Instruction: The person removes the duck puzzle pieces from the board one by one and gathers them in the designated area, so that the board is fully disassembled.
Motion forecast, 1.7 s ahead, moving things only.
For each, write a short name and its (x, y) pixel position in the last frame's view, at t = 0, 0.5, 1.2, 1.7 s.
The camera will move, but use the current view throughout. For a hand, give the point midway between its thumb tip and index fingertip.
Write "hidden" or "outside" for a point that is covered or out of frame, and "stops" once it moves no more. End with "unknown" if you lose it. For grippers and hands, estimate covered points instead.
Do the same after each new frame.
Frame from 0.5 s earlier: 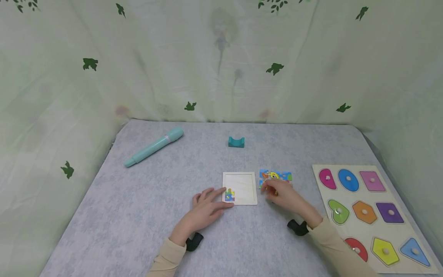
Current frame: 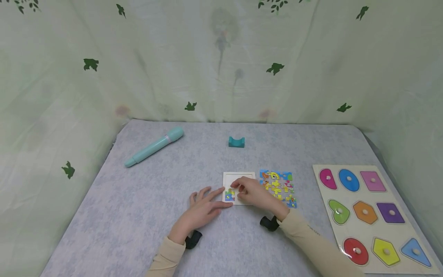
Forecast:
blue and yellow duck puzzle corner piece: (230, 195) (230, 195) (253, 191) (265, 197)
right hand: (229, 191) (225, 192) (247, 187) (258, 192)

